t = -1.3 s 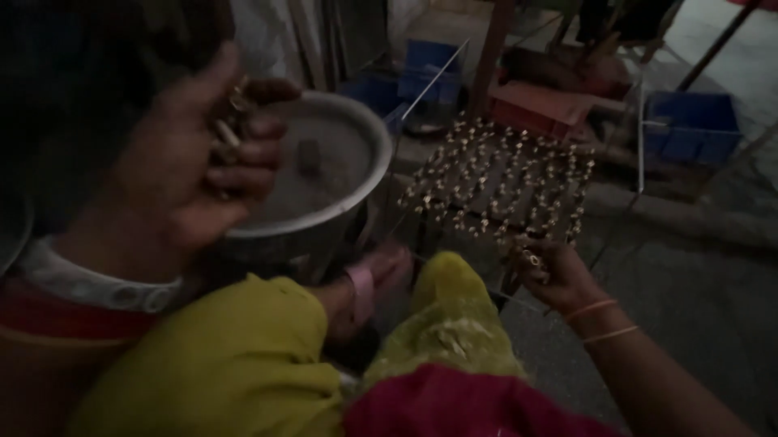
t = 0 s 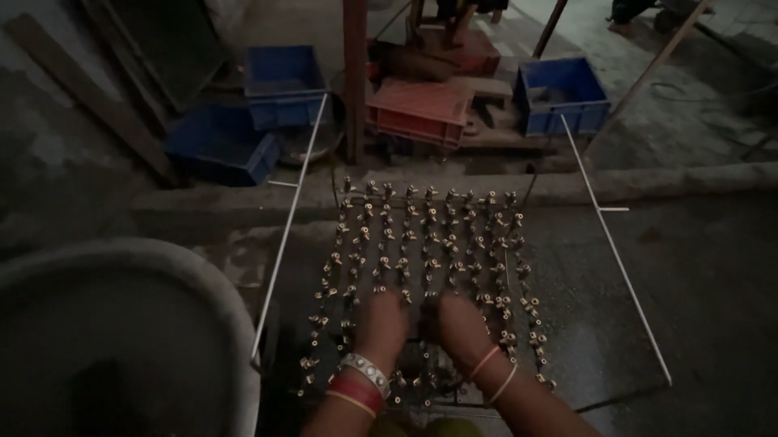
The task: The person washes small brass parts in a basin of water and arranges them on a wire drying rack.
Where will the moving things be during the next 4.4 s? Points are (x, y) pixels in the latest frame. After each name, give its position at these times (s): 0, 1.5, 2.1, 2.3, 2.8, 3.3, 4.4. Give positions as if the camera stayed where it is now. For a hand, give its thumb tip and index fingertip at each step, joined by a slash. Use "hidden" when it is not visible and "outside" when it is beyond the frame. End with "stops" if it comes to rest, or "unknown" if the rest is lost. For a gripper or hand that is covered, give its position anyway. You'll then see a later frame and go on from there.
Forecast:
handful of small brass parts: hidden (328, 322) (313, 320) (319, 312) (321, 311) (328, 308) (324, 284)
handful of small brass parts: hidden hidden (385, 302) (386, 309) (408, 300) (431, 290) hidden
left hand: (406, 306)/(403, 303) (318, 299)/(326, 304) (321, 312)/(316, 307) (329, 311)/(320, 310) (326, 310)/(320, 306) (330, 309)/(326, 310) (331, 278)/(325, 275)
right hand: (428, 320)/(431, 316) (377, 319)/(374, 309) (386, 305)/(383, 306) (397, 296)/(382, 304) (359, 318)/(356, 308) (422, 271)/(412, 270) (374, 288)/(373, 287)

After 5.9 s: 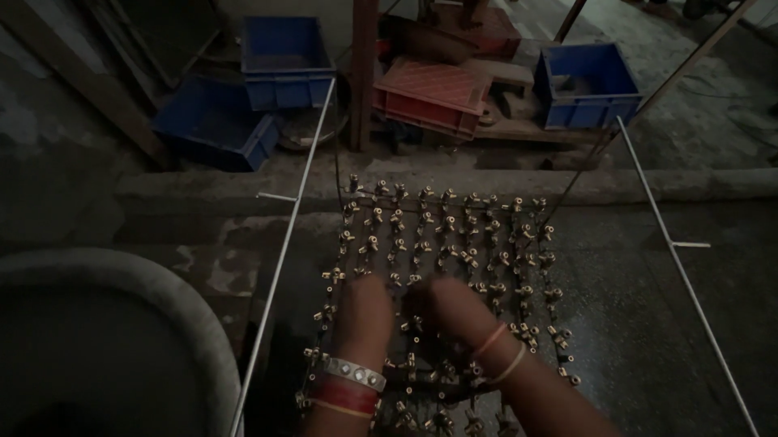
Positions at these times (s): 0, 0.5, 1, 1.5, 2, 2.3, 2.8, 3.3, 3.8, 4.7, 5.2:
handful of small brass parts: hidden hidden hidden (371, 315) (448, 337) (456, 326) (462, 298) (462, 322) (461, 348) (528, 298) (512, 282)
handful of small brass parts: (416, 285) (480, 294) (443, 290) (526, 305) (526, 328) (528, 316) (506, 296) hidden hidden hidden hidden
left hand: (384, 289)/(385, 292) (379, 287)/(381, 293) (374, 285)/(375, 291) (374, 286)/(386, 289) (433, 312)/(444, 317) (439, 293)/(459, 297) (466, 298)/(470, 292) (465, 292)/(466, 296) (468, 317)/(475, 319) (551, 303)/(540, 297) (524, 304)/(520, 305)
right hand: (423, 303)/(417, 296) (480, 283)/(474, 280) (437, 304)/(441, 300) (519, 283)/(506, 275) (531, 321)/(519, 308) (530, 310)/(516, 296) (499, 299)/(510, 287) (498, 312)/(504, 305) (549, 428)/(538, 433) (578, 320)/(570, 315) (593, 284)/(577, 278)

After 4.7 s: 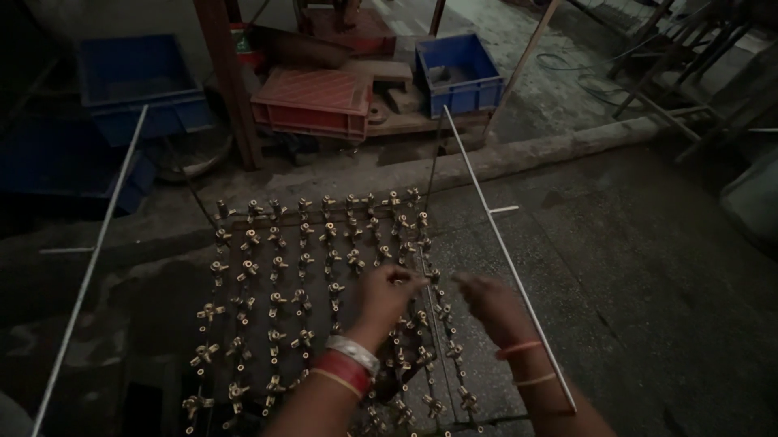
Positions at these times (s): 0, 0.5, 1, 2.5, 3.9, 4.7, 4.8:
handful of small brass parts: (406, 280) (390, 269) (375, 257) (301, 275) (340, 310) (318, 358) (309, 397)
left hand: (426, 281)/(418, 277) (410, 286)/(408, 288) (380, 256)/(377, 250) (302, 263)/(308, 257) (330, 288)/(344, 280) (311, 336)/(319, 334) (300, 370)/(307, 365)
right hand: (458, 290)/(452, 286) (465, 253)/(455, 251) (429, 254)/(433, 249) (377, 265)/(380, 260) (340, 307)/(332, 292) (570, 343)/(567, 339) (579, 376)/(577, 371)

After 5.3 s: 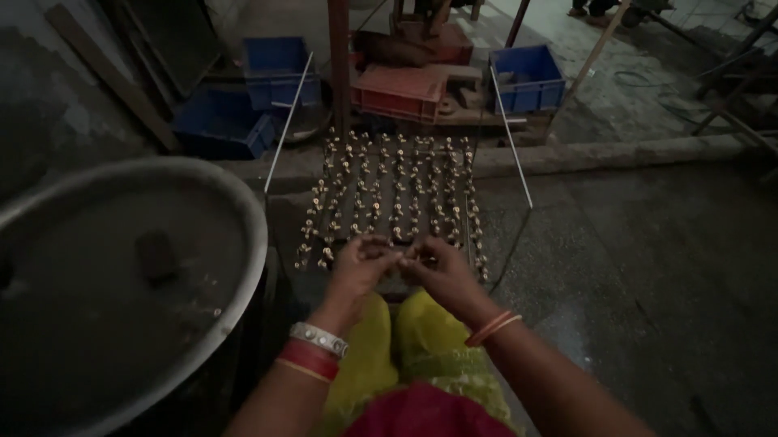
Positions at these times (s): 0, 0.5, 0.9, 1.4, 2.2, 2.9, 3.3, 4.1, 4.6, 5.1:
handful of small brass parts: (379, 251) (369, 200) (362, 170) (382, 179) hidden hidden hidden hidden hidden hidden
left hand: (395, 254)/(388, 241) (377, 185)/(374, 185) (381, 172)/(365, 160) (385, 179)/(383, 176) (384, 185)/(389, 189) (357, 182)/(357, 178) (174, 316)/(166, 308) (111, 369)/(104, 364) (153, 360)/(136, 345) (159, 372)/(147, 361)
right hand: (406, 264)/(407, 261) (403, 192)/(398, 183) (420, 194)/(425, 193) (429, 201)/(435, 200) (404, 192)/(409, 185) (369, 200)/(370, 187) (200, 302)/(203, 296) (91, 342)/(99, 327) (162, 327)/(156, 314) (157, 349)/(153, 340)

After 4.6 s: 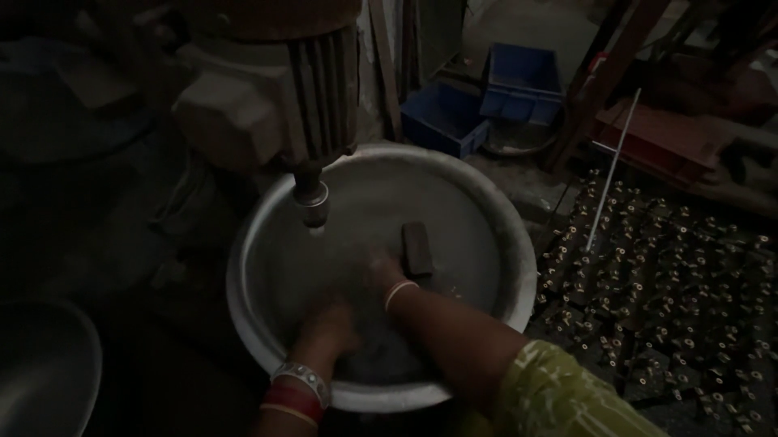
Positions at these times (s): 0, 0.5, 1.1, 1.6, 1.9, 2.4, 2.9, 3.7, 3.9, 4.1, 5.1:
left hand: (360, 330)/(349, 307) (359, 342)/(349, 325) (362, 350)/(360, 329) (371, 326)/(368, 316) (341, 330)/(341, 308) (327, 303)/(363, 287) (360, 277)/(365, 283) (389, 331)/(390, 334) (384, 352)/(375, 352) (376, 347)/(360, 354) (318, 284)/(325, 284)
right hand: (364, 298)/(361, 282) (364, 321)/(361, 309) (386, 353)/(390, 346) (373, 334)/(371, 318) (371, 329)/(363, 318) (379, 339)/(366, 327) (368, 344)/(375, 342) (405, 291)/(405, 278) (395, 288)/(391, 277) (363, 310)/(360, 308) (319, 311)/(304, 320)

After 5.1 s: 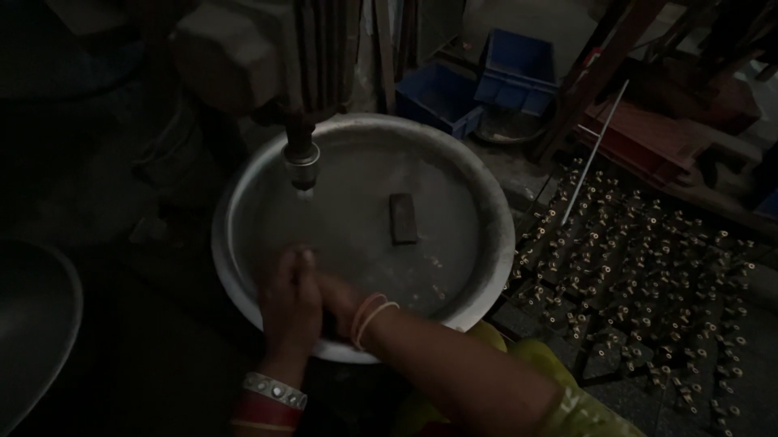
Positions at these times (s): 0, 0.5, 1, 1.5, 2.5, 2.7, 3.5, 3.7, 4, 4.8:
bunch of small brass fittings: hidden hidden hidden (570, 296) (530, 214) (542, 215) (531, 207) (537, 209) (544, 220) (542, 214)
bunch of small brass fittings: hidden hidden (351, 270) (617, 286) (584, 240) (575, 234) (636, 245) (626, 238) (596, 212) (619, 225)
left hand: (301, 253)/(307, 254) (296, 247)/(314, 256) (303, 253)/(328, 251) (552, 272)/(575, 275) (540, 214)/(530, 205) (551, 219)/(543, 211) (551, 209)/(540, 203) (556, 212)/(548, 207) (559, 226)/(551, 220) (555, 222)/(544, 219)
right hand: (300, 283)/(283, 290) (297, 331)/(299, 329) (347, 245)/(340, 250) (624, 266)/(610, 260) (574, 239)/(577, 240) (573, 243)/(573, 239) (637, 226)/(625, 217) (629, 216)/(620, 217) (605, 202)/(595, 206) (578, 223)/(577, 222)

